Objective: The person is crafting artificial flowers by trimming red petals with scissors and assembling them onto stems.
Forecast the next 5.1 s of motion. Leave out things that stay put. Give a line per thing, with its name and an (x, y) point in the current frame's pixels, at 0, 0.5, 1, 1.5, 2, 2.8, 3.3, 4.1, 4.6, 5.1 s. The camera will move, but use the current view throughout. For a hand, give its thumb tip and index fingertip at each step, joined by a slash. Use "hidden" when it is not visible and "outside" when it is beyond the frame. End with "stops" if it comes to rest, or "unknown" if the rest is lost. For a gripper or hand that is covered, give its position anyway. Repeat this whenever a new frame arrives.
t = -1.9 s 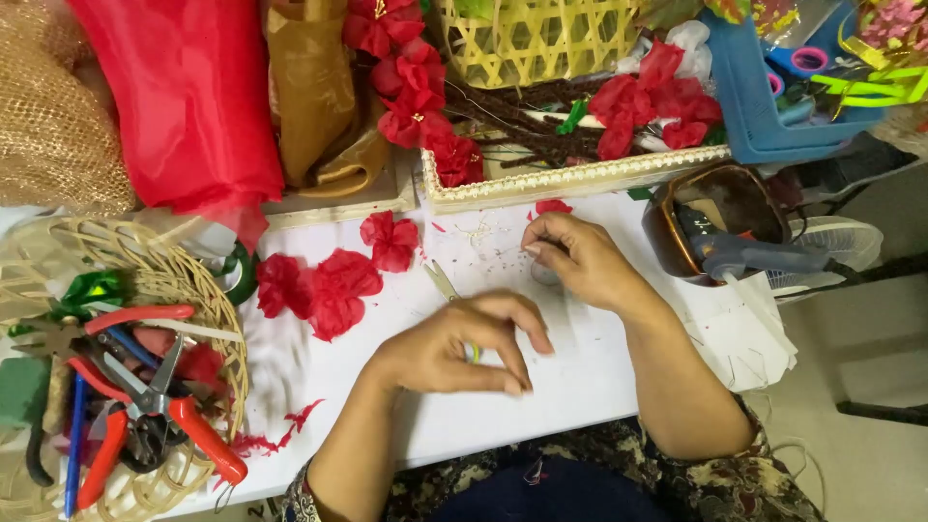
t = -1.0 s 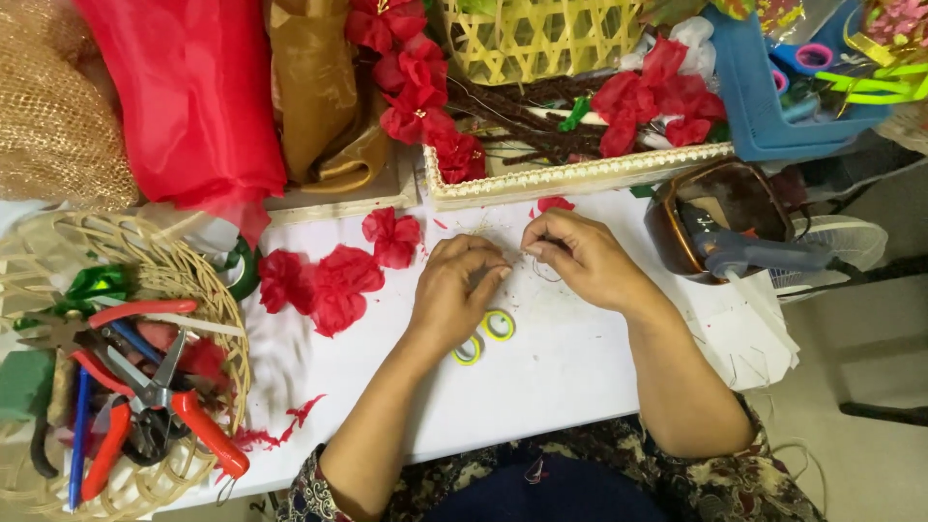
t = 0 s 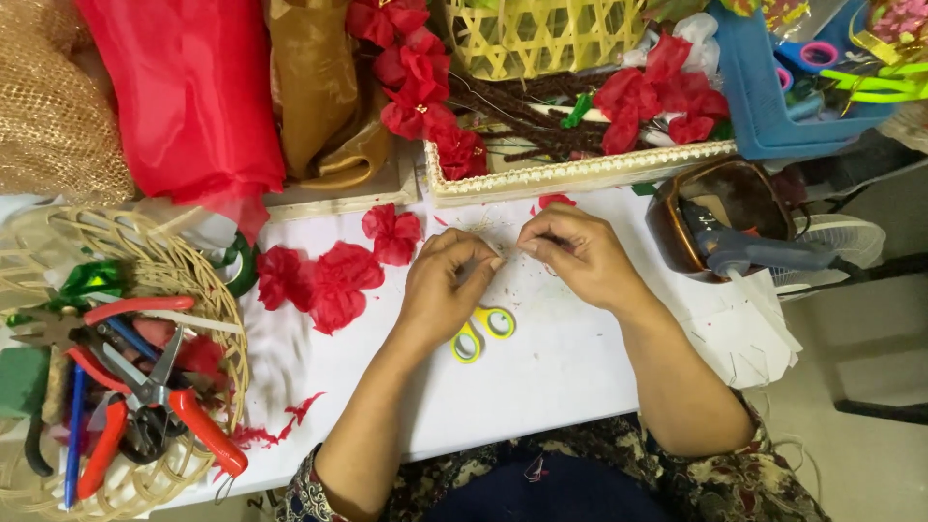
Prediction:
left hand: (497, 265)/(494, 268) (482, 246)/(507, 244) (497, 254)/(512, 257) (503, 266)/(509, 266) (496, 249)/(503, 249) (512, 265)/(509, 274) (503, 267)/(496, 275) (505, 258)/(507, 259) (496, 260)/(498, 263) (483, 263)/(487, 261)
right hand: (526, 241)/(520, 242) (535, 240)/(530, 240) (530, 241)/(527, 238) (523, 243)/(520, 243) (509, 260)/(502, 260) (522, 250)/(515, 255) (519, 252)/(515, 256) (519, 248)/(515, 254) (516, 251)/(512, 259) (530, 245)/(530, 254)

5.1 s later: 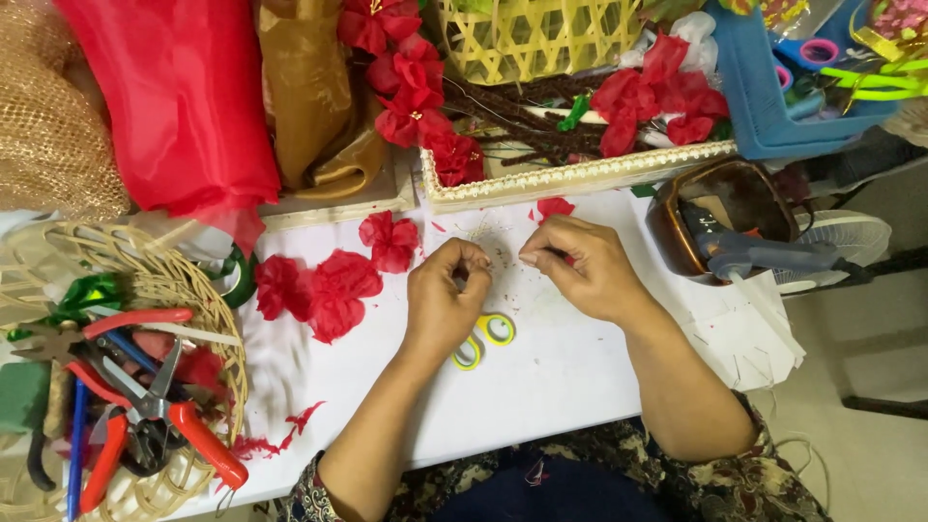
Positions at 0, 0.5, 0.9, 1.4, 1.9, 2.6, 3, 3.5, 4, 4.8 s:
thin red thread: (508, 265) (541, 277) (536, 281) (563, 293) (565, 306) (569, 299) (567, 309) (571, 313) (605, 325) (593, 344)
left hand: (480, 269)/(484, 267) (489, 276)/(493, 274) (512, 298)/(517, 299) (562, 358)/(559, 365) (570, 368)/(562, 377) (542, 374)/(549, 374) (538, 377)/(551, 369) (536, 375)/(539, 378) (558, 393)/(566, 390) (456, 271)/(452, 259)
right hand: (527, 251)/(527, 261) (593, 203)/(579, 193) (555, 265)/(557, 257) (561, 262)/(565, 259) (559, 268)/(564, 265) (585, 259)/(574, 254) (566, 266)/(567, 270) (593, 272)/(587, 262) (620, 274)/(612, 266) (595, 267)/(593, 264)

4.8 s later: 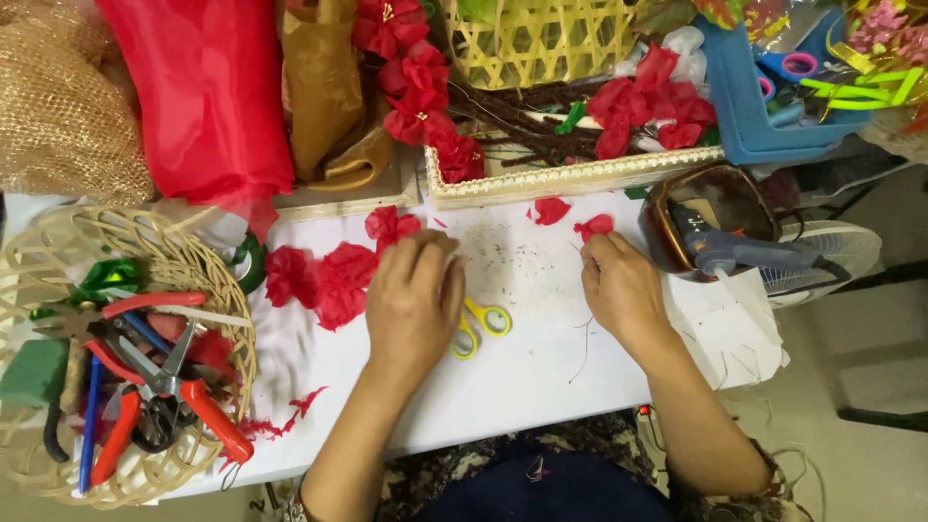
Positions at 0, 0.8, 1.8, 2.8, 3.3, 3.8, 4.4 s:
bunch of thin cream stamen strands: (477, 229) (477, 229) (480, 235) (491, 225) (501, 222) (485, 237) (485, 229)
left hand: (456, 259)/(453, 247) (464, 263)/(466, 252) (447, 255)/(455, 233) (453, 251)/(452, 238) (452, 248)/(451, 227) (489, 253)/(491, 249) (468, 237)/(476, 244)
right hand: (590, 264)/(588, 262) (506, 231)/(490, 225) (491, 243)/(489, 241) (502, 222)/(503, 222) (509, 217)/(508, 216) (493, 228)/(493, 227) (495, 225)/(494, 223)

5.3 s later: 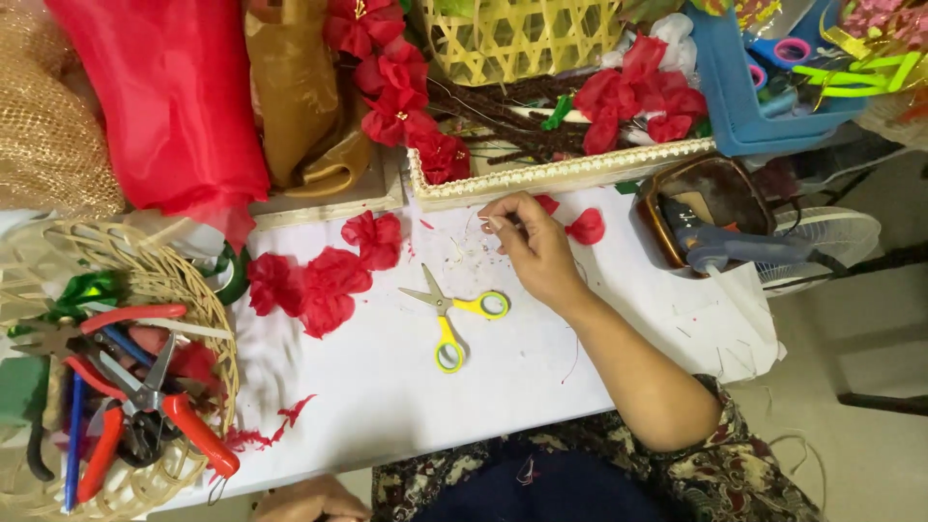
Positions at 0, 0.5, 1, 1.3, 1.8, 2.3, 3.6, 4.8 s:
bunch of thin cream stamen strands: (486, 222) (495, 221) (492, 221) (476, 232) (482, 228) (466, 242) (430, 225) (465, 231)
right hand: (497, 221)/(496, 220) (503, 218)/(500, 216) (500, 222)/(496, 215) (491, 235)/(481, 230) (490, 228)/(483, 224) (480, 239)/(472, 230) (489, 235)/(489, 234) (486, 239)/(478, 218)

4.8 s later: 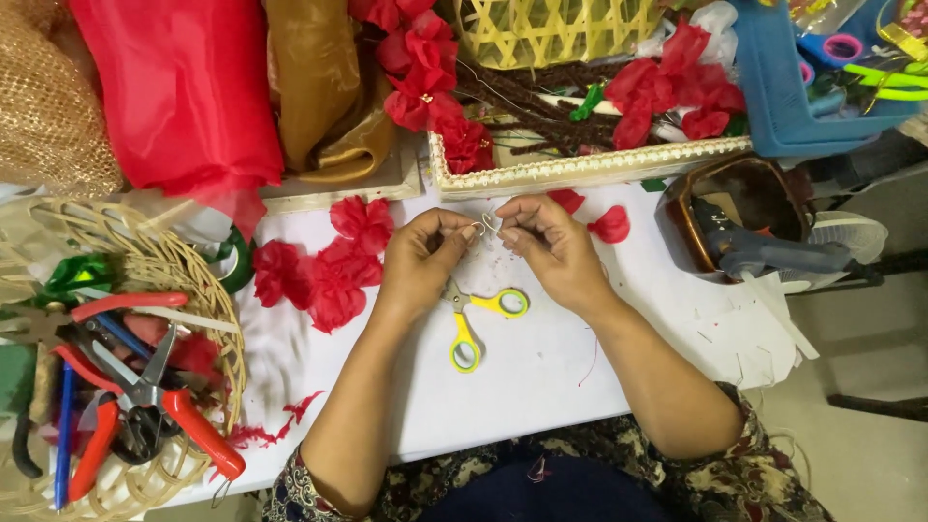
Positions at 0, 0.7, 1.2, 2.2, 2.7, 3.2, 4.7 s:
bunch of thin cream stamen strands: (487, 223) (484, 230) (492, 247) (498, 239) (453, 216) (439, 209) (493, 242)
left hand: (469, 233)/(473, 224) (480, 233)/(483, 227) (488, 246)/(493, 248) (484, 242)/(488, 241) (442, 220)/(446, 222) (428, 212)/(432, 213) (489, 245)/(496, 245)
right hand: (508, 233)/(501, 211) (492, 243)/(493, 217) (496, 237)/(499, 233) (514, 223)/(512, 216) (543, 206)/(533, 202) (489, 258)/(481, 252) (501, 228)/(498, 230)

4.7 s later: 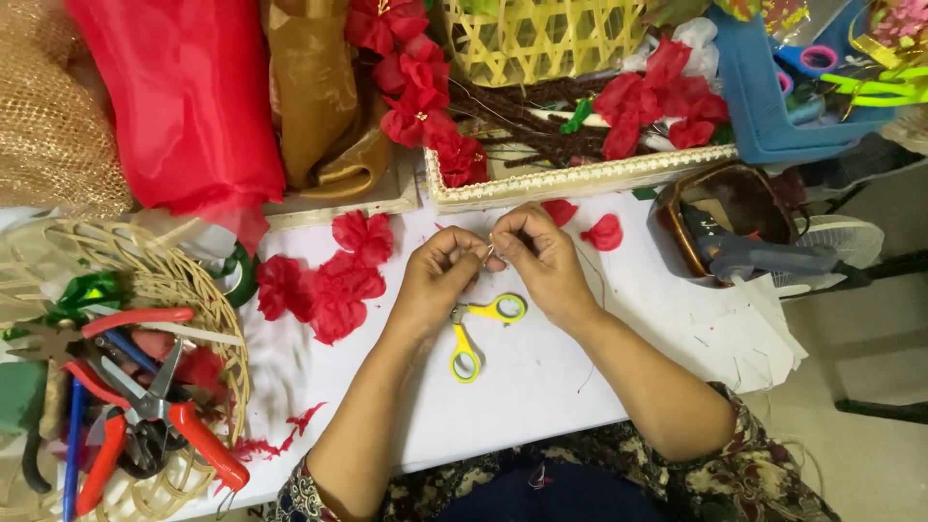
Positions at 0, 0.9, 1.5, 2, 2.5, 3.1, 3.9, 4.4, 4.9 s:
left hand: (485, 254)/(491, 254) (479, 256)/(487, 253) (462, 239)/(486, 236) (470, 239)/(487, 247) (482, 258)/(485, 256) (474, 249)/(476, 253) (480, 257)/(482, 262) (479, 254)/(482, 257) (487, 260)/(486, 255)
right hand: (495, 237)/(493, 239) (485, 253)/(480, 240) (505, 237)/(503, 235) (495, 243)/(493, 243) (496, 240)/(493, 240) (506, 241)/(500, 233) (515, 231)/(507, 235) (516, 230)/(513, 236) (521, 231)/(517, 245)

